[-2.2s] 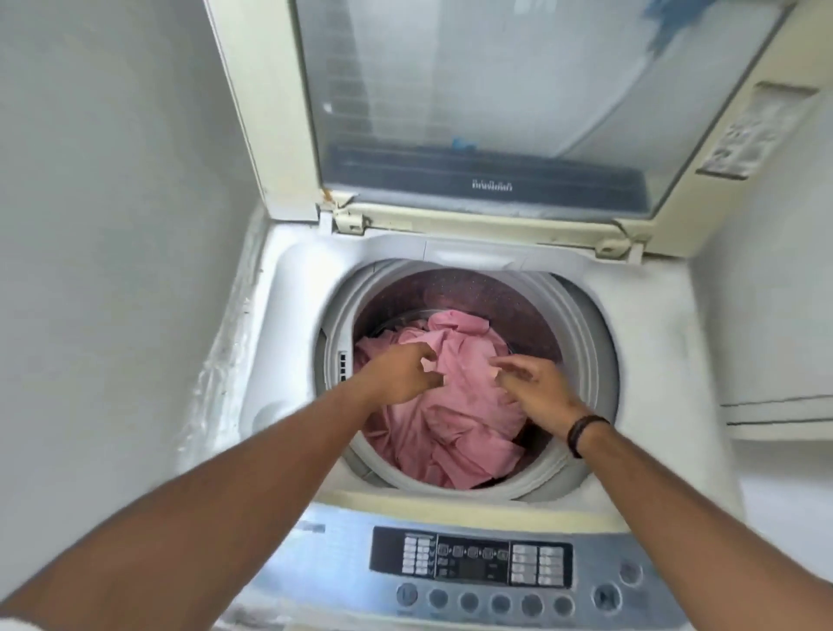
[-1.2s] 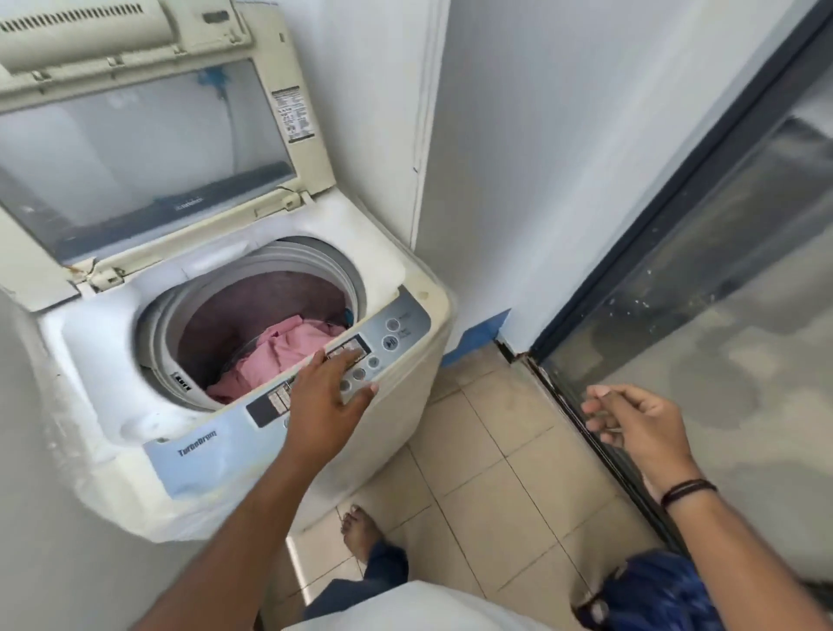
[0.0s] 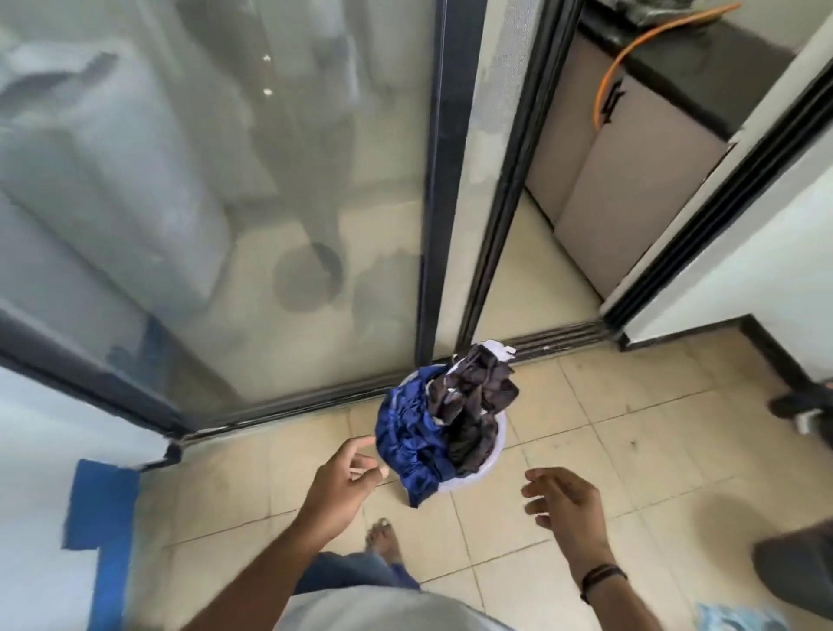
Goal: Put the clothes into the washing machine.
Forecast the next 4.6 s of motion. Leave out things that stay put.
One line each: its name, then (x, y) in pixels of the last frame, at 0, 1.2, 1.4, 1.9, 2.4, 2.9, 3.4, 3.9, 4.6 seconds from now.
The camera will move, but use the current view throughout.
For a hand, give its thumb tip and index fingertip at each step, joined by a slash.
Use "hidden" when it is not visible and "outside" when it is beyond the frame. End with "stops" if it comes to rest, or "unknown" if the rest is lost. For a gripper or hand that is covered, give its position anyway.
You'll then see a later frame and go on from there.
navy blue eyelet curtain: (405, 449) (419, 467) (425, 470) (430, 469) (429, 487) (450, 496) (425, 498) (438, 495) (433, 471)
left hand: (384, 475)/(378, 445) (431, 440)/(424, 446) (427, 448)/(420, 448) (456, 465)/(446, 465) (421, 436)/(414, 455) (470, 475)/(449, 489) (410, 452)/(397, 465) (466, 485)/(449, 504) (417, 439)/(416, 451)
right hand: (540, 486)/(525, 485) (439, 427)/(439, 435) (438, 428)/(439, 438) (424, 460)/(434, 456) (419, 451)/(433, 449) (421, 452)/(437, 445) (415, 496)/(430, 490) (414, 457)/(427, 433) (408, 467)/(434, 458)

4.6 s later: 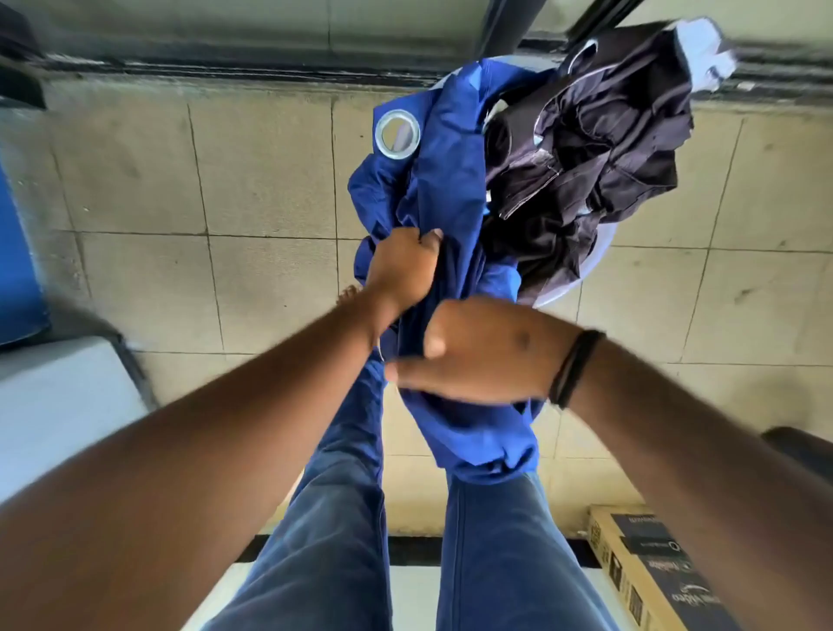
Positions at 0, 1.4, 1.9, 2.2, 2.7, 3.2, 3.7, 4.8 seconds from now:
navy blue eyelet curtain: (449, 280) hidden (382, 373) (362, 425) (384, 378) (191, 545) hidden hidden

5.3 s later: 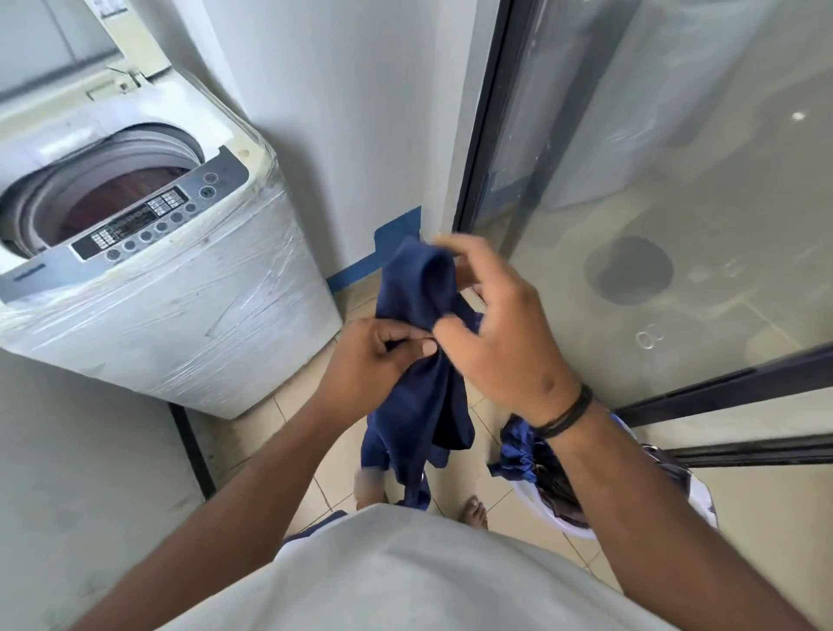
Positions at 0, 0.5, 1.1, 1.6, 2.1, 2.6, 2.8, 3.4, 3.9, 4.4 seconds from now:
navy blue eyelet curtain: (416, 384) (364, 333) (331, 364) (258, 243) (216, 243) (165, 97) (106, 83) (132, 189) (96, 176) (103, 201)
left hand: (422, 345)/(430, 353) (352, 298)/(362, 292) (332, 292)/(319, 279) (176, 158)/(185, 158) (233, 240)/(215, 245) outside outside (83, 221)/(87, 225) outside (68, 206)/(45, 235)
right hand: (446, 313)/(431, 255) (435, 387)/(429, 401) (232, 245)/(256, 247) (351, 326)/(356, 334) (123, 99)/(122, 105) (230, 192)/(250, 166) (226, 172)/(208, 163) (27, 115)/(25, 102) (139, 197)/(177, 165) (85, 128)/(104, 139)

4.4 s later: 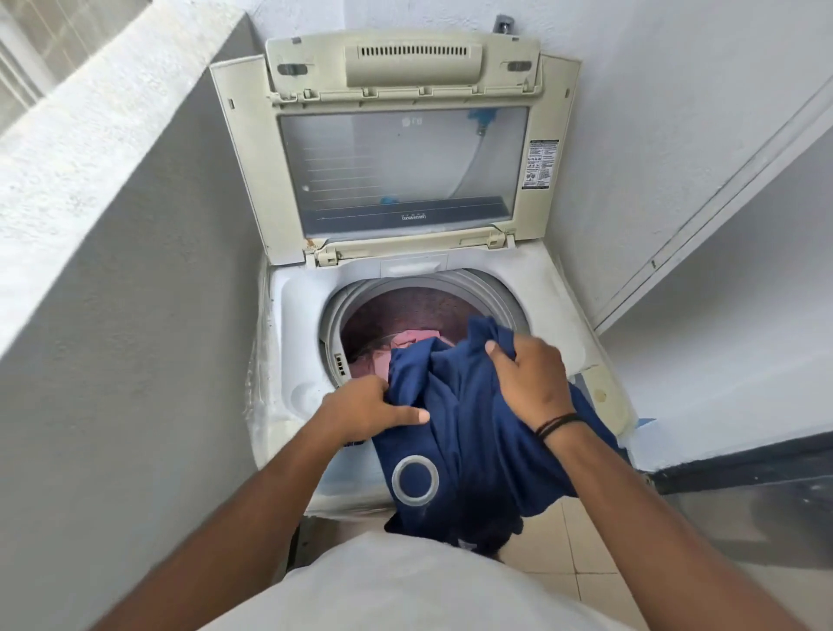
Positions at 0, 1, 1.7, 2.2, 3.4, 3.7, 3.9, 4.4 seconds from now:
navy blue eyelet curtain: (469, 429) (457, 427) (460, 421) (450, 429) (462, 409) (442, 428) (444, 420) (450, 365)
left hand: (431, 413)/(385, 416) (431, 310)/(396, 273) (402, 433)/(393, 420) (414, 356)/(410, 360) (372, 422)/(375, 407) (366, 425)/(363, 410) (383, 392)/(376, 384) (408, 363)/(411, 311)
right hand: (494, 341)/(513, 371) (491, 418)/(521, 379) (492, 263)/(483, 257) (454, 403)/(487, 361) (454, 286)/(459, 263) (457, 421)/(470, 387) (455, 427)/(467, 390) (457, 428)/(470, 399)

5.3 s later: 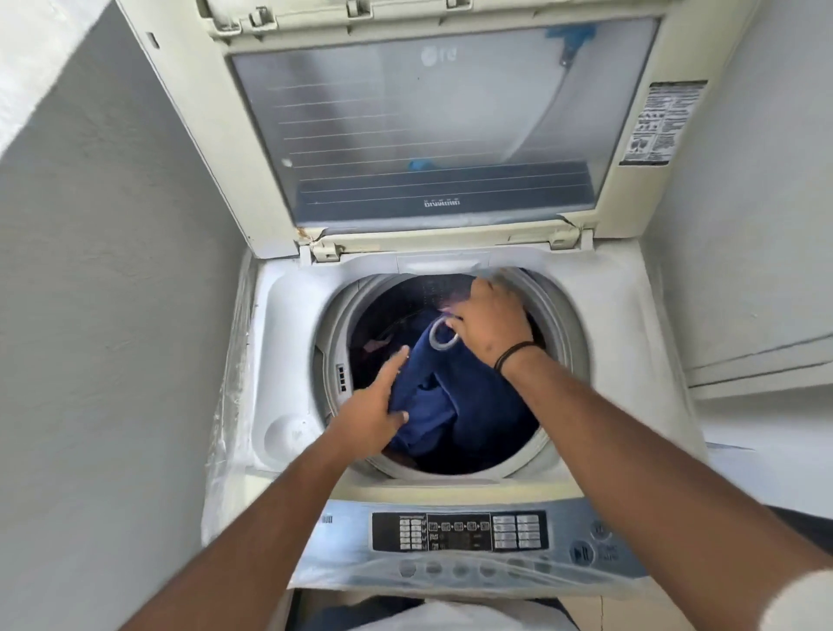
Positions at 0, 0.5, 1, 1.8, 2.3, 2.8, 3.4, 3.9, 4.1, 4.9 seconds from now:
navy blue eyelet curtain: (449, 390) (451, 370) (426, 392) (426, 392) hidden hidden hidden hidden hidden hidden
left hand: (401, 416)/(407, 353) (387, 394)/(391, 366) (365, 401)/(360, 359) (493, 553)/(508, 504) outside outside outside outside outside outside
right hand: (451, 315)/(457, 314) (428, 432)/(440, 439) (451, 351)/(450, 356) outside outside unknown

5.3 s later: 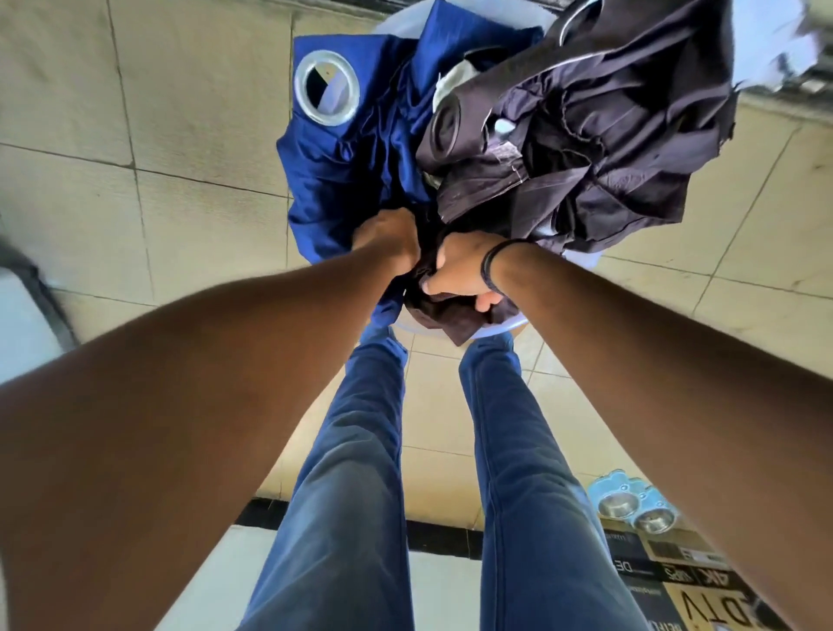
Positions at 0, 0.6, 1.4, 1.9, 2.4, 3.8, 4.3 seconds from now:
dark brown eyelet curtain: (579, 143) (565, 153) (558, 165) (556, 159) (584, 126) (611, 110) (611, 110)
red, white and cream cloth: hidden (405, 233) (400, 245) (407, 278) (414, 271) (492, 262) (475, 254)
left hand: (403, 238)/(399, 229) (402, 240)/(402, 253) (404, 220)/(395, 227) (393, 233)/(391, 234) (351, 271)/(352, 270) (529, 406)/(519, 464) (433, 255)/(442, 250)
right hand: (433, 282)/(454, 284) (394, 262)/(404, 220) (408, 261)/(415, 273) (441, 300)/(428, 266) (454, 242)/(456, 237) (520, 212)/(504, 222) (525, 141)/(503, 126)

